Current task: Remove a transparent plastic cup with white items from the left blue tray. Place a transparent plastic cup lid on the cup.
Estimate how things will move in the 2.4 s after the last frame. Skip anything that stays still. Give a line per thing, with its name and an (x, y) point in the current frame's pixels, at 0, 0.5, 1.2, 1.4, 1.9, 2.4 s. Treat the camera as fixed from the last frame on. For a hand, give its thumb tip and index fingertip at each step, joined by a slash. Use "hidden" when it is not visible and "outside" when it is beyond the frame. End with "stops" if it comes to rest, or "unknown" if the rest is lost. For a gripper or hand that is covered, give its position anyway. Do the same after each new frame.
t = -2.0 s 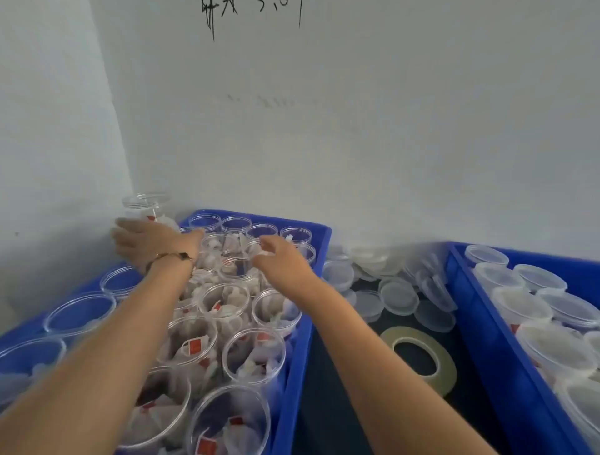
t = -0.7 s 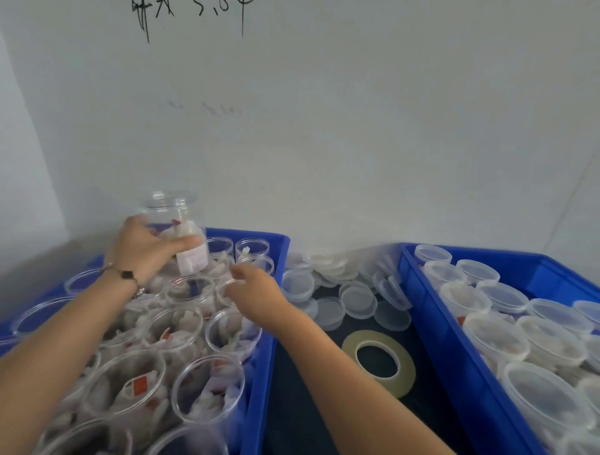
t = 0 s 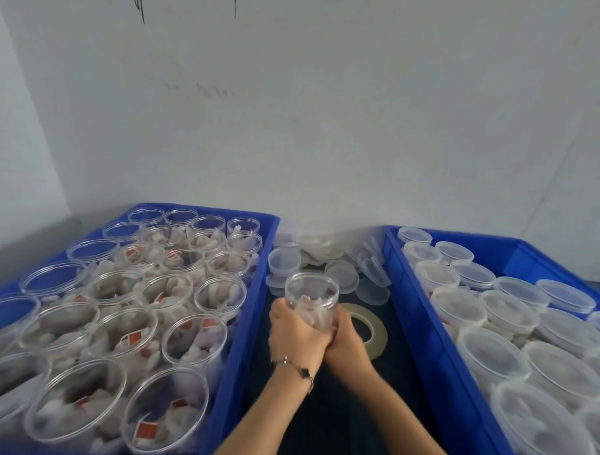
transparent plastic cup with white sachets: (311, 305) (311, 329) (310, 329) (311, 328) (311, 323) (308, 330)
round translucent plastic lid: (342, 278) (342, 278) (342, 278) (343, 276) (332, 275) (312, 302)
left hand: (335, 317)/(294, 302) (333, 354)/(293, 313) (330, 357)/(290, 315) (331, 348)/(298, 314) (327, 332)/(281, 309) (310, 359)/(289, 322)
right hand: (303, 338)/(317, 310) (303, 354)/(315, 317) (326, 299)/(332, 298) (330, 301)/(333, 303) (339, 260)/(339, 250) (292, 296)/(302, 283)

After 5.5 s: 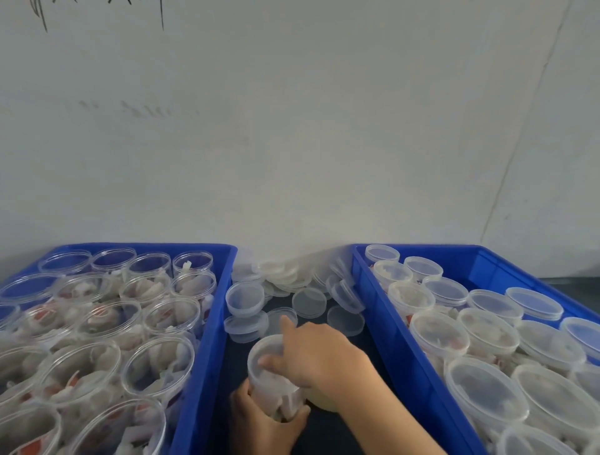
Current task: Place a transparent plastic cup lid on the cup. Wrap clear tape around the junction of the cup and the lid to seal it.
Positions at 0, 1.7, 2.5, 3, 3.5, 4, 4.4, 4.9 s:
yellowish roll of clear tape: (330, 380) hidden (339, 358) (338, 379) (339, 378) (356, 358) (350, 380) (354, 386)

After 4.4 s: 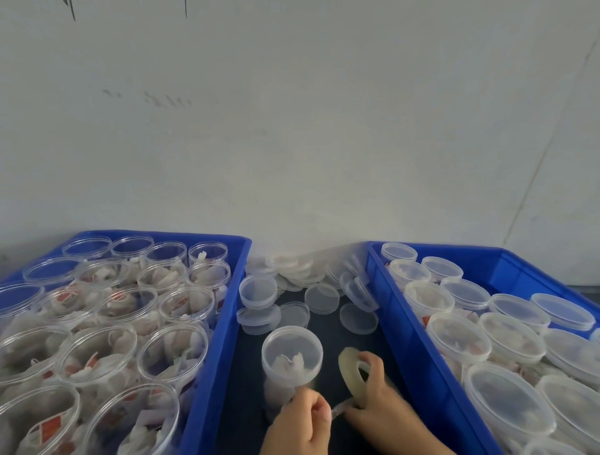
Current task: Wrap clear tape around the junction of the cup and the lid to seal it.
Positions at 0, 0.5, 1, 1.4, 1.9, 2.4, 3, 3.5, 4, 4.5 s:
yellowish roll of clear tape: (363, 379) (367, 385) (370, 384) (374, 391) (370, 390) (366, 394) (367, 354) (359, 350) (351, 346) (347, 347)
left hand: (328, 389)/(328, 398) (362, 394)/(335, 347) (355, 415)/(351, 400) (344, 417)/(344, 427) (336, 435)/(328, 428) (316, 408)/(306, 414) (262, 387)/(263, 394) (264, 374)/(263, 381) (268, 370)/(267, 370) (334, 391)/(272, 333)
right hand: (339, 408)/(353, 346) (333, 402)/(356, 347) (340, 403)/(359, 347) (332, 400)/(357, 349) (338, 395)/(354, 355) (339, 396)/(351, 360) (336, 356)/(347, 320) (332, 348)/(342, 316) (331, 346)/(336, 317) (330, 349)/(341, 313)

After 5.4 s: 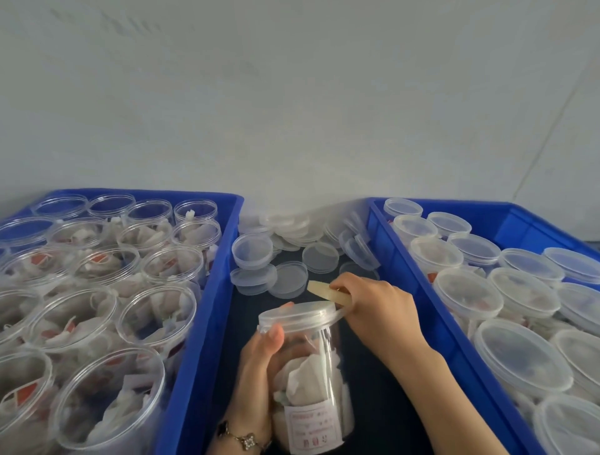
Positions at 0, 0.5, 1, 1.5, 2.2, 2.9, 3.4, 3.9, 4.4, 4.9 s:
transparent plastic cup with white sachets: (307, 380) (314, 385) (317, 380) (309, 365) (293, 360) (313, 378) (317, 387) (324, 393) (312, 368) (294, 375)
round translucent plastic lid: (298, 316) (308, 325) (318, 325) (307, 324) (281, 315) (299, 319) (303, 326) (325, 336) (314, 319) (290, 323)
yellowish roll of clear tape: (343, 298) (330, 306) (333, 310) (338, 312) (351, 319) (357, 299) (345, 301) (332, 309) (337, 297) (346, 341)
left hand: (294, 341)/(316, 318) (257, 306)/(324, 315) (274, 297)/(284, 310) (362, 353)/(295, 297) (308, 329)/(270, 301) (315, 330)/(294, 307) (309, 338)/(299, 316) (331, 358)/(303, 292) (363, 357)/(292, 268) (316, 338)/(284, 308)
right hand: (341, 293)/(329, 285) (311, 312)/(317, 297) (327, 316)/(328, 275) (320, 320)/(325, 297) (333, 347)/(337, 304) (338, 312)/(341, 292) (340, 305)/(325, 286) (317, 322)/(317, 297) (323, 311)/(328, 275) (323, 369)/(313, 304)

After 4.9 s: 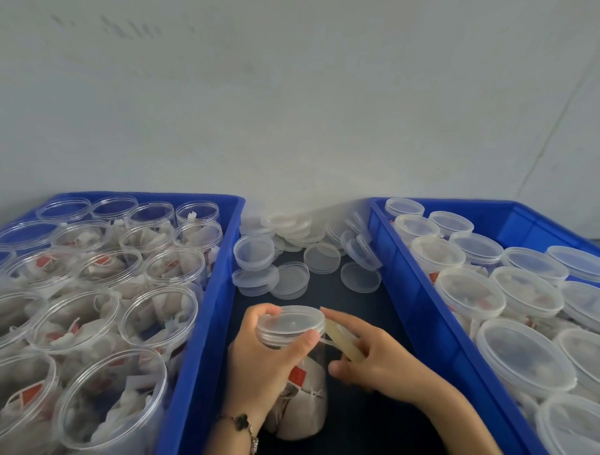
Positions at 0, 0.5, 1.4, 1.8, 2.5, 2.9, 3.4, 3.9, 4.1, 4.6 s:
transparent plastic cup with white sachets: (295, 375) (292, 370) (293, 370) (292, 379) (291, 381) (285, 376) (281, 374) (280, 366) (280, 362) hidden
round translucent plastic lid: (291, 324) (288, 322) (296, 323) (292, 336) (289, 337) (286, 342) (278, 341) (279, 336) (279, 333) hidden
yellowish roll of clear tape: (347, 341) (382, 330) (341, 323) (345, 341) (334, 302) (327, 305) (355, 318) (354, 321) (348, 316) (344, 303)
left hand: (317, 339)/(285, 309) (326, 363)/(274, 305) (306, 334)/(298, 287) (345, 365)/(302, 292) (329, 358)/(307, 300) (309, 358)/(318, 303) (325, 350)/(310, 304) (320, 340)/(295, 288) (317, 332)/(294, 295) (310, 322)/(289, 301)
right hand: (325, 370)/(314, 305) (334, 359)/(345, 284) (315, 336)/(309, 299) (341, 378)/(319, 315) (316, 309)/(315, 279) (302, 325)/(312, 287) (315, 358)/(309, 300) (308, 341)/(301, 296) (305, 333)/(303, 292) (301, 309)/(301, 281)

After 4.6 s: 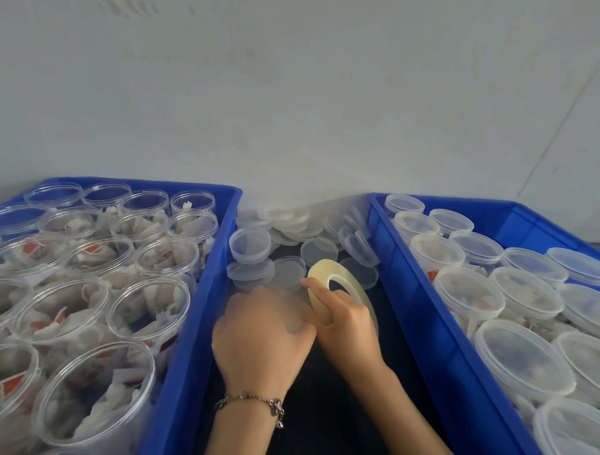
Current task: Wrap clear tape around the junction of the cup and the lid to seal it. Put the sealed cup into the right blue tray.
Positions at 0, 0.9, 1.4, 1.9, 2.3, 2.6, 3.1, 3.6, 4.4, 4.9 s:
transparent plastic cup with white sachets: hidden hidden (284, 359) (281, 362) (418, 244) (476, 228) (463, 214) (412, 184) (390, 170) (460, 186)
round translucent plastic lid: hidden hidden (280, 327) (278, 333) (422, 208) (483, 197) (471, 183) (421, 156) (398, 149) (474, 168)
yellowish roll of clear tape: (341, 299) (345, 325) (341, 328) stops
left hand: (306, 318)/(285, 296) (323, 325)/(312, 309) (266, 301)/(218, 283) (266, 334)/(259, 333) (419, 195)/(357, 190) (484, 204)/(461, 185) (446, 224)/(449, 166) (355, 287)/(355, 261) (350, 368)/(343, 330) (360, 300)/(347, 315)
right hand: (296, 304)/(298, 275) (302, 332)/(306, 319) (324, 381)/(324, 313) (265, 369)/(307, 304) (389, 237)/(478, 160) (464, 211)/(510, 178) (451, 219)/(490, 178) (405, 218)/(425, 192) (383, 174)/(418, 131) (452, 184)/(480, 172)

